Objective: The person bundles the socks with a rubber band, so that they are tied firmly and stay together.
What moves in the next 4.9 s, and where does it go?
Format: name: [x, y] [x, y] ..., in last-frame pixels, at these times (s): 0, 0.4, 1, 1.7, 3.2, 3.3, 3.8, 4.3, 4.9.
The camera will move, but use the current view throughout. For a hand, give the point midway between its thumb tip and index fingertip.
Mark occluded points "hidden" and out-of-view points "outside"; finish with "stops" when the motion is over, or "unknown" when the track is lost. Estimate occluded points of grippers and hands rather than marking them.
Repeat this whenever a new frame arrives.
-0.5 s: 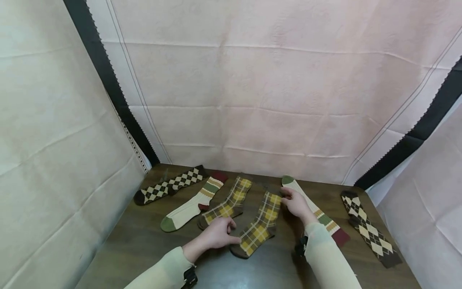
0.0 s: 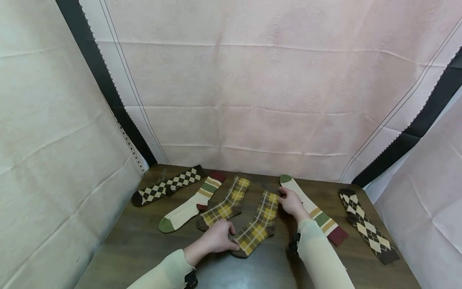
yellow plaid sock: [260, 226] [260, 226] [259, 226] [256, 231] [253, 239] stops
left hand: [235, 242] [234, 245] [231, 244] [222, 230] [213, 229] stops
right hand: [277, 192] [276, 192] [277, 196] [285, 204] [294, 237] [295, 238] [295, 242] stops

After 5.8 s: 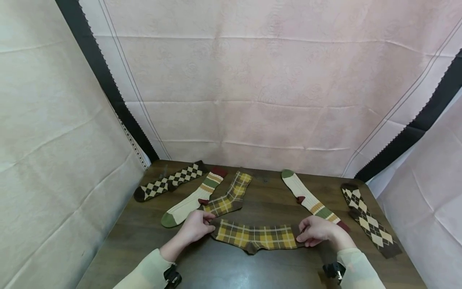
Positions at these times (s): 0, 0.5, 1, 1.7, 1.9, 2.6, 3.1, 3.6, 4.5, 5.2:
yellow plaid sock: [233, 200] [233, 200] [232, 201] [233, 200] [233, 199] [245, 204] stops
left hand: [214, 223] [213, 212] [216, 209] [217, 210] [217, 209] [224, 207] [216, 205] stops
right hand: [298, 237] [279, 209] [245, 187] [241, 187] [242, 189] [259, 196] [266, 192] [273, 187] [275, 193] [277, 190]

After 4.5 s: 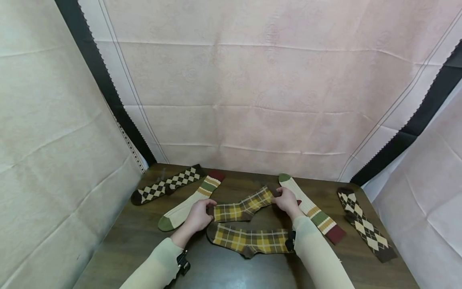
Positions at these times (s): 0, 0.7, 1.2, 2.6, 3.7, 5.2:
yellow plaid sock: [244, 210] [244, 210] [244, 209] [242, 206] [249, 221] [251, 242]
left hand: [213, 211] [212, 210] [212, 211] [211, 200] [213, 204] [216, 223]
right hand: [272, 196] [274, 193] [274, 193] [274, 189] [289, 209] [290, 237]

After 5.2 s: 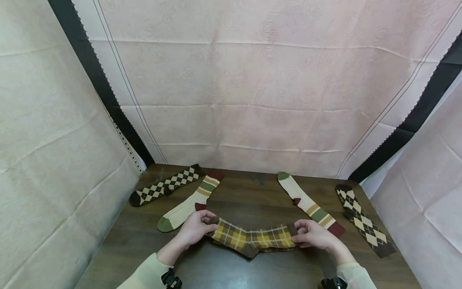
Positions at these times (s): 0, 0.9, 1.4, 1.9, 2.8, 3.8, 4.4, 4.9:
yellow plaid sock: [261, 250] [261, 250] [264, 246] [262, 241] [259, 239] hidden hidden hidden
yellow plaid sock: [251, 241] [255, 243] [254, 238] [251, 233] [248, 230] stops
left hand: [216, 223] [212, 226] [211, 223] [210, 219] [210, 218] [196, 214] [168, 215] [165, 218]
right hand: [291, 236] [292, 233] [289, 225] [286, 222] [287, 221] [280, 204] [238, 197] [227, 197]

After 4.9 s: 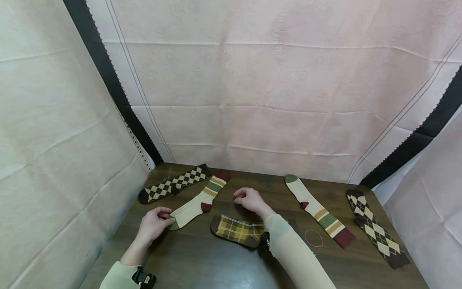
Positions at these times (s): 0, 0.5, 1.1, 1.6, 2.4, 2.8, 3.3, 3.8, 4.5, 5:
cream striped sock with green toe and maroon cuff: [200, 202] [201, 203] [200, 202] [201, 204] [208, 210] [208, 210] [208, 209] [208, 209] [207, 200] [209, 198]
left hand: [171, 216] [172, 217] [173, 218] [172, 217] [177, 211] [175, 216] [174, 212] [175, 210] [173, 195] [173, 191]
right hand: [233, 198] [224, 194] [213, 189] [217, 194] [243, 194] [241, 192] [242, 191] [241, 190] [242, 185] [245, 185]

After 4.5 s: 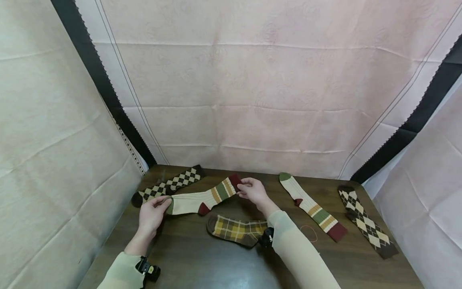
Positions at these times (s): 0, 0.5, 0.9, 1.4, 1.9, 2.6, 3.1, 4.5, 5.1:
cream striped sock with green toe and maroon cuff: [203, 201] [204, 199] [208, 195] [218, 200] [232, 206] [248, 217] [251, 220] [252, 225] [254, 225]
left hand: [168, 197] [168, 193] [171, 189] [182, 191] [196, 195] [211, 204] [214, 208] [216, 212] [217, 213]
right hand: [237, 184] [240, 185] [246, 183] [259, 190] [273, 196] [289, 205] [292, 211] [294, 215] [296, 215]

